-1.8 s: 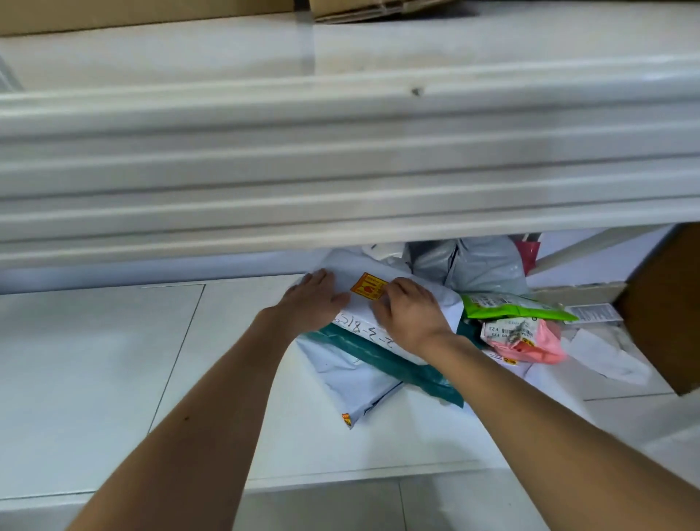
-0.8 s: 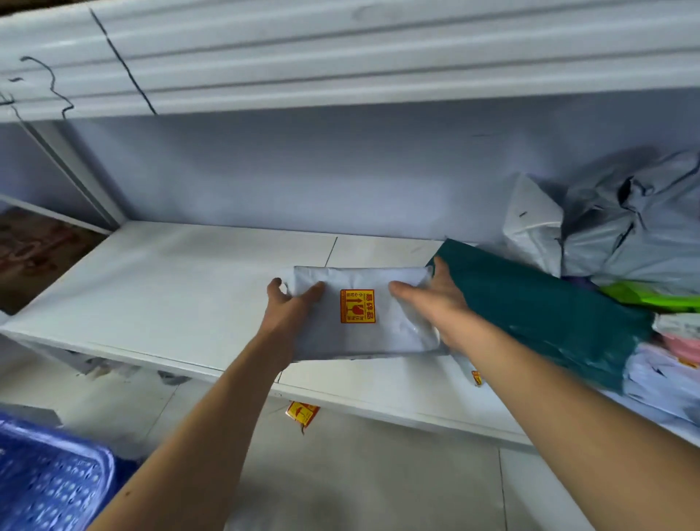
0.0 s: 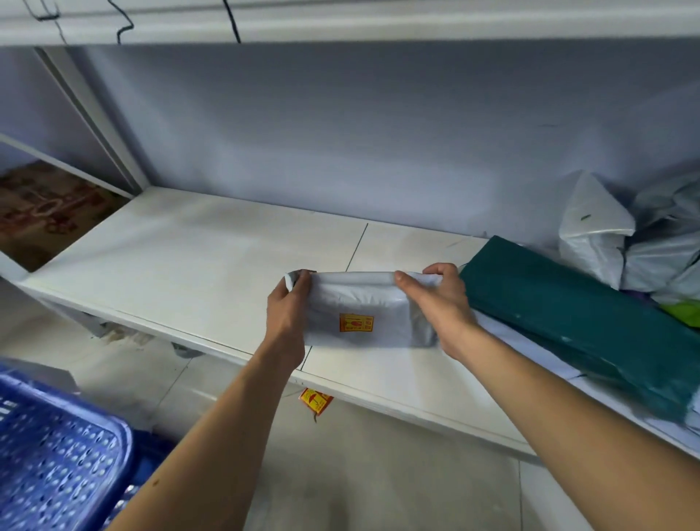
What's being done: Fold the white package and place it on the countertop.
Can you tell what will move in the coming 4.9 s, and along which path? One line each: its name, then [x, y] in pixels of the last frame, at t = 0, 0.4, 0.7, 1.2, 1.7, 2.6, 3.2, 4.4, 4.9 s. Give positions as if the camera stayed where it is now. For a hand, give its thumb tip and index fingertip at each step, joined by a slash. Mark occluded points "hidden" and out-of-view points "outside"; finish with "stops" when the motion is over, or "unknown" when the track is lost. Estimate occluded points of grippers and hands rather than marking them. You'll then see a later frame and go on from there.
white package with yellow sticker and handwriting: [366, 311] [369, 321] [366, 345] [366, 345] [358, 340] [363, 346] [363, 343] [344, 329] [342, 328]
left hand: [310, 273]/[317, 277] [321, 276]/[316, 298] [302, 275]/[301, 313] [354, 310]/[350, 291] [360, 330]/[356, 295] [324, 314]/[298, 297] [317, 306]/[297, 303] [270, 303]/[284, 315] unknown
right hand: [396, 272]/[423, 269] [400, 272]/[417, 276] [406, 281]/[423, 278] [390, 315]/[396, 284] [352, 329]/[358, 296] [399, 314]/[416, 290] [407, 304]/[408, 294] [411, 283]/[395, 281] unknown

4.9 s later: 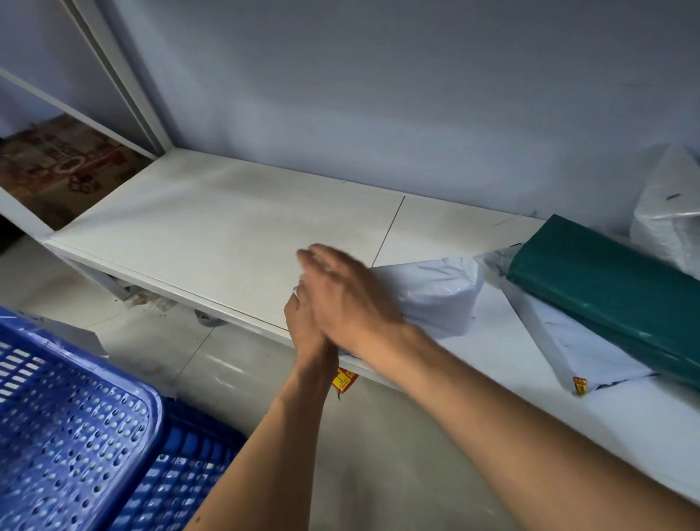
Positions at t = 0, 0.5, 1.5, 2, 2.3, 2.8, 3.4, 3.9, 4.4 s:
white package with yellow sticker and handwriting: [385, 306] [383, 305] [395, 311] [392, 319] [397, 334] [404, 328] [405, 325] [401, 331] [396, 331]

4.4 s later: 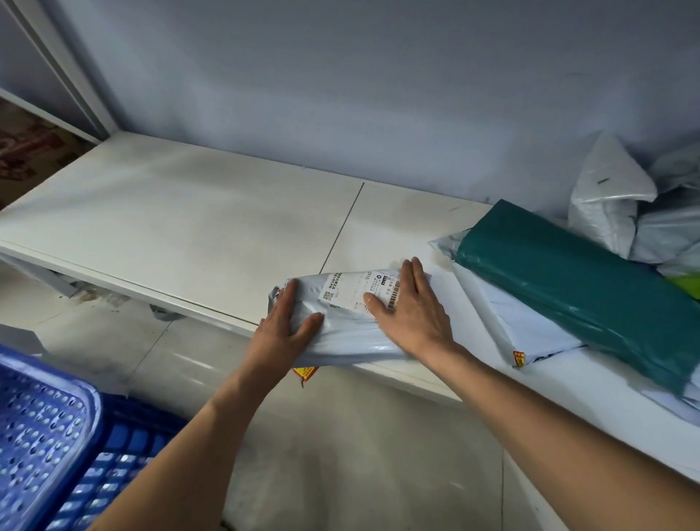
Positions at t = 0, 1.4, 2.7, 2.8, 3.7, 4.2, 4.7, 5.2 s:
white package with yellow sticker and handwriting: [352, 316] [375, 284] [371, 309] [371, 318] [360, 325] [357, 324] [363, 327] [362, 321]
left hand: [317, 315]/[296, 280] [315, 274]/[317, 256] [306, 297]/[307, 312] [308, 305]/[311, 311] [275, 319]/[294, 312] [267, 291]/[270, 275] [321, 300]/[289, 277] [300, 286]/[296, 272]
right hand: [369, 293]/[410, 259] [271, 259]/[285, 234] [420, 278]/[417, 294] [418, 291]/[415, 303] [422, 289]/[426, 283] [403, 281]/[428, 261] [396, 299]/[430, 270] [412, 288]/[425, 266]

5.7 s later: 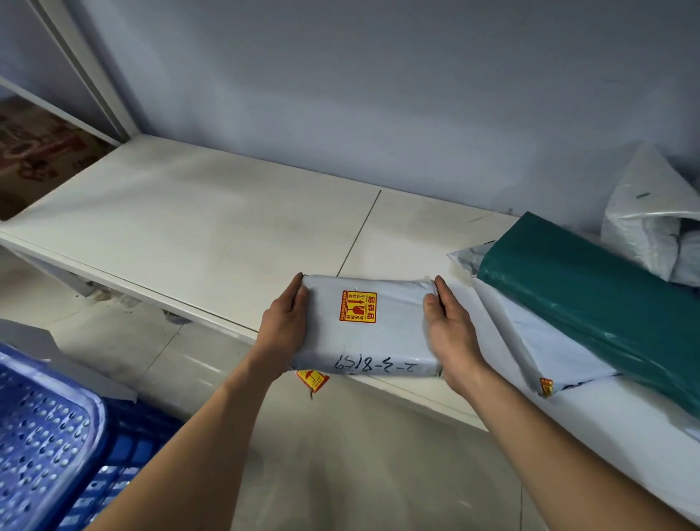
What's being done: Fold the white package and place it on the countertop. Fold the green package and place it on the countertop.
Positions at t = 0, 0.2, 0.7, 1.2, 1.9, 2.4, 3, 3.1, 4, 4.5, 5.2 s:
white package with yellow sticker and handwriting: [366, 325] [363, 315] [340, 296] [344, 294] [338, 288] [338, 289] [319, 272] [320, 270] [294, 224] [291, 215] [282, 212]
dark green package: [598, 302] [598, 302] [598, 302] [598, 302] [598, 302] [598, 302] [598, 302] [598, 302] [598, 302] [598, 302] [561, 298]
left hand: [303, 283]/[306, 272] [298, 275]/[294, 270] [253, 277]/[264, 286] [267, 292]/[272, 293] [264, 289]/[262, 312] [261, 286]/[260, 294] [251, 271]/[227, 267] [244, 267]/[240, 271] [229, 195]/[245, 213] [236, 188]/[240, 199] [442, 209]/[421, 214]
right hand: [432, 292]/[438, 273] [431, 289]/[437, 271] [399, 284]/[426, 277] [396, 302]/[418, 282] [387, 294]/[394, 297] [397, 302]/[399, 305] [360, 323]/[368, 282] [367, 320]/[369, 282] [328, 249]/[324, 234] [331, 239]/[323, 214] [500, 258]/[494, 243]

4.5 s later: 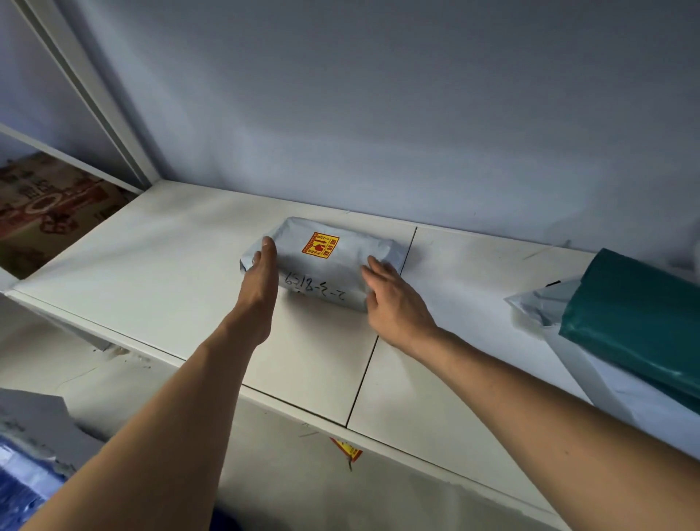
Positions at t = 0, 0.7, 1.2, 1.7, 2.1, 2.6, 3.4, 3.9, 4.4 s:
dark green package: [645, 324] [639, 338] [585, 342] [526, 305] [453, 289] [471, 290] [449, 272] [449, 287] [444, 298]
left hand: [265, 238]/[268, 247] [526, 262]/[489, 264] [618, 302]/[563, 282] [615, 283]/[534, 309] [495, 327]/[471, 268] [435, 358]/[483, 309] [510, 253]/[501, 232] [512, 259]/[511, 249] [501, 273]/[496, 267]
right hand: [373, 289]/[361, 260] [608, 321]/[588, 297] outside outside [654, 275]/[657, 260] [603, 288]/[609, 280] [565, 260]/[554, 243] [577, 259]/[579, 256] [580, 248]/[568, 275]

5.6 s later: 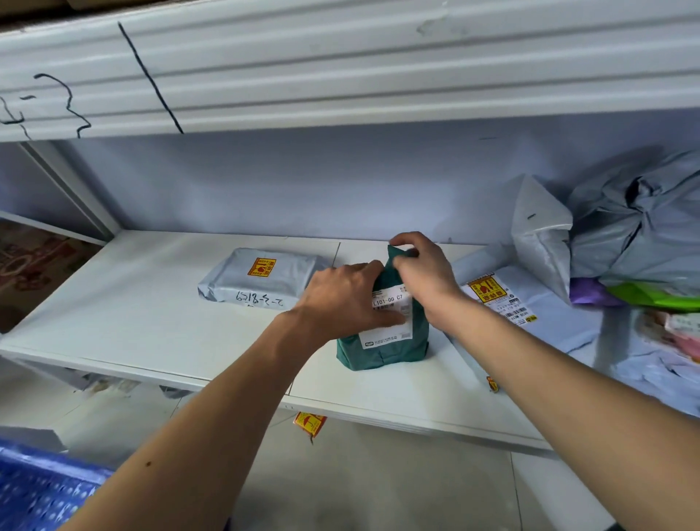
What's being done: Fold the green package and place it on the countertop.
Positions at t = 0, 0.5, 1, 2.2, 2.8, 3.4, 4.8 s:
dark green package: [381, 320] [382, 321] [380, 315] [363, 354] [359, 354] [369, 353] [367, 337]
left hand: [405, 310]/[375, 279] [401, 301]/[370, 281] [370, 289]/[351, 273] [319, 341]/[299, 320] [340, 340]/[323, 314] [343, 340]/[324, 314] [339, 334]/[335, 327]
right hand: [403, 261]/[387, 245] [380, 281]/[392, 271] [351, 276]/[361, 245] [321, 343]/[320, 317] [357, 332]/[366, 301] [389, 317]/[406, 299] [402, 300]/[410, 266]

